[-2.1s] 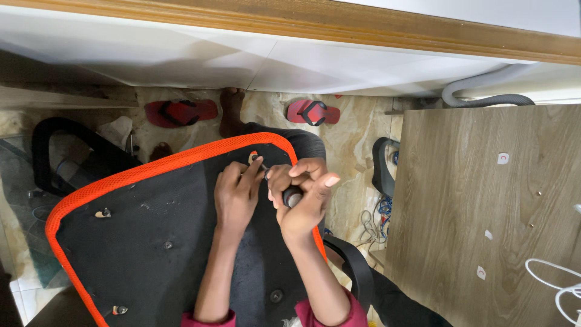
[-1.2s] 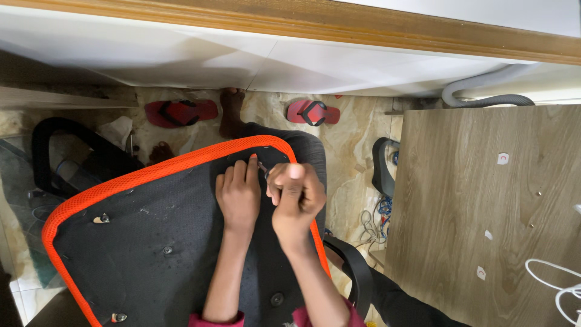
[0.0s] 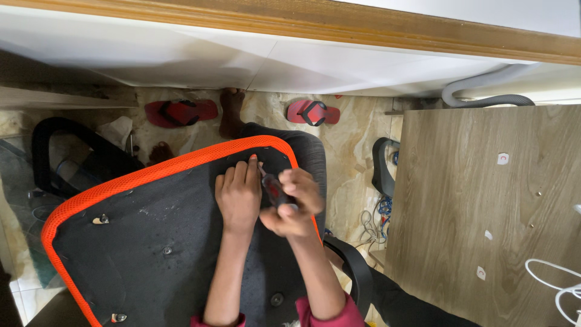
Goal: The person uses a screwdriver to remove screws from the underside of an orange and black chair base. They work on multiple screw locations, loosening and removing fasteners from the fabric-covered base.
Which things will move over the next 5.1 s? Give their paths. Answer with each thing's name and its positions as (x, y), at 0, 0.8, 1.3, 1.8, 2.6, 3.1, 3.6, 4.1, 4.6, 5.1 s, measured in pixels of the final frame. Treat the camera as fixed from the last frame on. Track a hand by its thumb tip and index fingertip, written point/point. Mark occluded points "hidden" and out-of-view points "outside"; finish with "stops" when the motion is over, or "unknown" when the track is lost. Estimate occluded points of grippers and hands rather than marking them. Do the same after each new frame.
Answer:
red and black screwdriver: (275, 191) (272, 194) (282, 188) (313, 186) (302, 187) (246, 150) (287, 188) (286, 193) (272, 188) (248, 248)
left hand: (258, 166)/(252, 157) (255, 175)/(251, 156) (255, 177)/(249, 156) (254, 189)/(249, 166) (208, 159)/(177, 158) (122, 190)/(98, 198) (122, 187)/(100, 204) (96, 213)/(86, 223) (189, 187)/(193, 174) (246, 197)/(247, 191)
right hand: (270, 205)/(292, 207) (266, 194)/(279, 207) (275, 191)/(306, 198) (322, 196)/(365, 199) (278, 204)/(297, 171) (231, 163)/(244, 134) (274, 196)/(285, 171) (276, 199)/(289, 175) (260, 197)/(276, 170) (248, 214)/(253, 194)

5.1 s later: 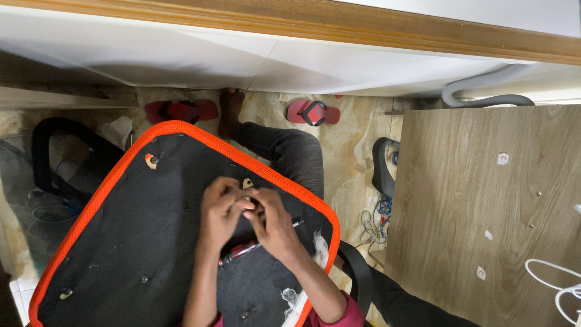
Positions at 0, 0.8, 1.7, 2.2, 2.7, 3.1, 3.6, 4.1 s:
small brass screw: (248, 198) (248, 184) (248, 184) hidden hidden hidden (248, 185) (249, 184)
left hand: (246, 197)/(247, 190) (240, 196)/(245, 182) (235, 197)/(240, 183) (234, 200)/(238, 185) (238, 200)/(239, 185) (240, 203)/(239, 188) (239, 207)/(240, 193) (233, 205)/(233, 191)
right hand: (248, 214)/(253, 194) (250, 189)/(249, 179) (246, 189)/(250, 182) (246, 191)/(246, 180) (244, 187)/(250, 181) (248, 189)/(250, 183) (246, 189)/(251, 180) (241, 229)/(247, 206)

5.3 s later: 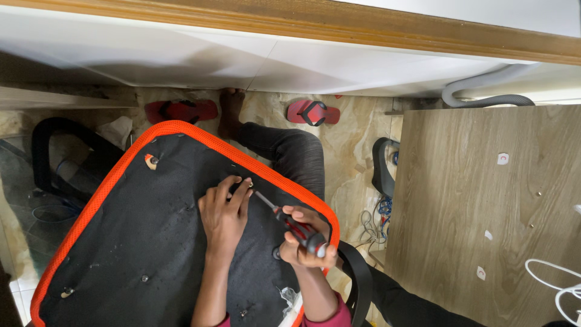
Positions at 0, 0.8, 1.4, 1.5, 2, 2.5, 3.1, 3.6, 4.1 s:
red and black screwdriver: (292, 224) (292, 215) (283, 215) (281, 218) (283, 218) (287, 212) stops
right hand: (289, 232)/(331, 246) (288, 223)/(323, 232) (277, 224)/(306, 239) (277, 225)/(302, 237) (274, 224)/(309, 234) (285, 223)/(315, 234) (280, 227)/(307, 241) (281, 226)/(310, 239) (293, 225)/(315, 217)

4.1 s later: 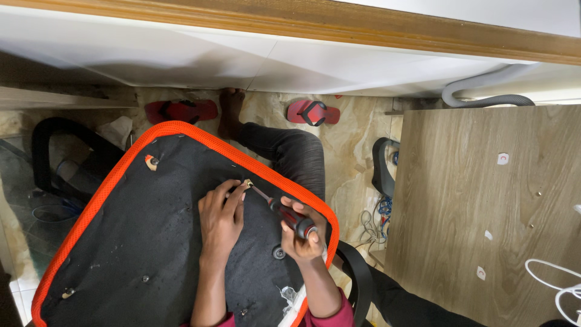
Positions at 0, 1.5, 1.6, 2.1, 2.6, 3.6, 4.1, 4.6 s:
right hand: (292, 224)/(314, 217) (277, 222)/(308, 238) (276, 224)/(307, 240) (285, 220)/(316, 233) (277, 222)/(307, 239) (282, 226)/(311, 239) (278, 228)/(310, 244) (283, 226)/(313, 242)

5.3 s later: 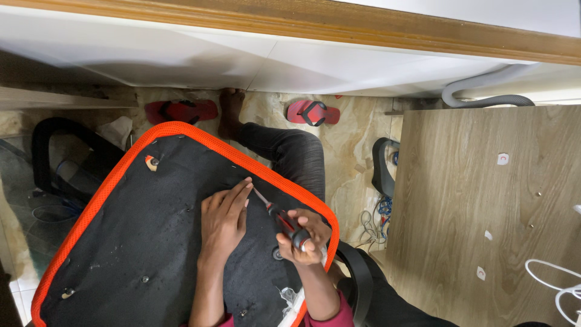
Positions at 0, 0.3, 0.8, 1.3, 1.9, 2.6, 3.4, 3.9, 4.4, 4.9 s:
red and black screwdriver: (281, 218) (280, 220) (285, 214) (282, 217) (287, 213) (290, 210) (288, 212) (290, 208) (288, 212) (287, 213)
right hand: (279, 233)/(310, 244) (273, 229)/(308, 222) (287, 226)/(315, 237) (283, 227)/(311, 243) (286, 225)/(317, 234) (290, 223)/(322, 231) (288, 223)/(320, 231) (292, 218)/(323, 228) (287, 220)/(316, 231) (287, 223)/(316, 232)

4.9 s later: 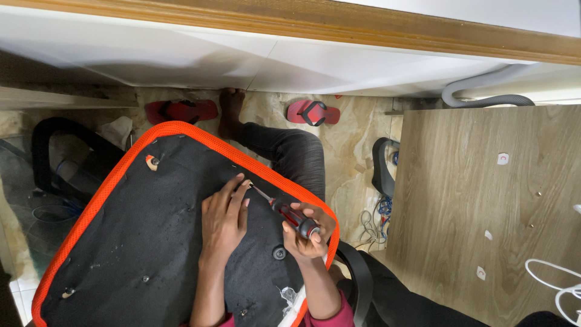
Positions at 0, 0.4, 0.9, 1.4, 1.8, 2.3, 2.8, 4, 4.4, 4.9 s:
left hand: (245, 200)/(244, 181) (245, 200)/(245, 183) (246, 201)/(246, 182) (245, 200)/(245, 182) (245, 200)/(245, 182) (244, 201)/(245, 183) (241, 201)/(242, 182) (240, 203)/(239, 180) (239, 202)/(239, 179) (226, 201)/(225, 182)
right hand: (286, 223)/(316, 232) (284, 225)/(313, 236) (291, 224)/(318, 231) (288, 220)/(318, 230) (281, 221)/(312, 235) (287, 221)/(319, 228) (284, 228)/(314, 234) (294, 219)/(325, 224) (285, 225)/(312, 238) (284, 224)/(315, 231)

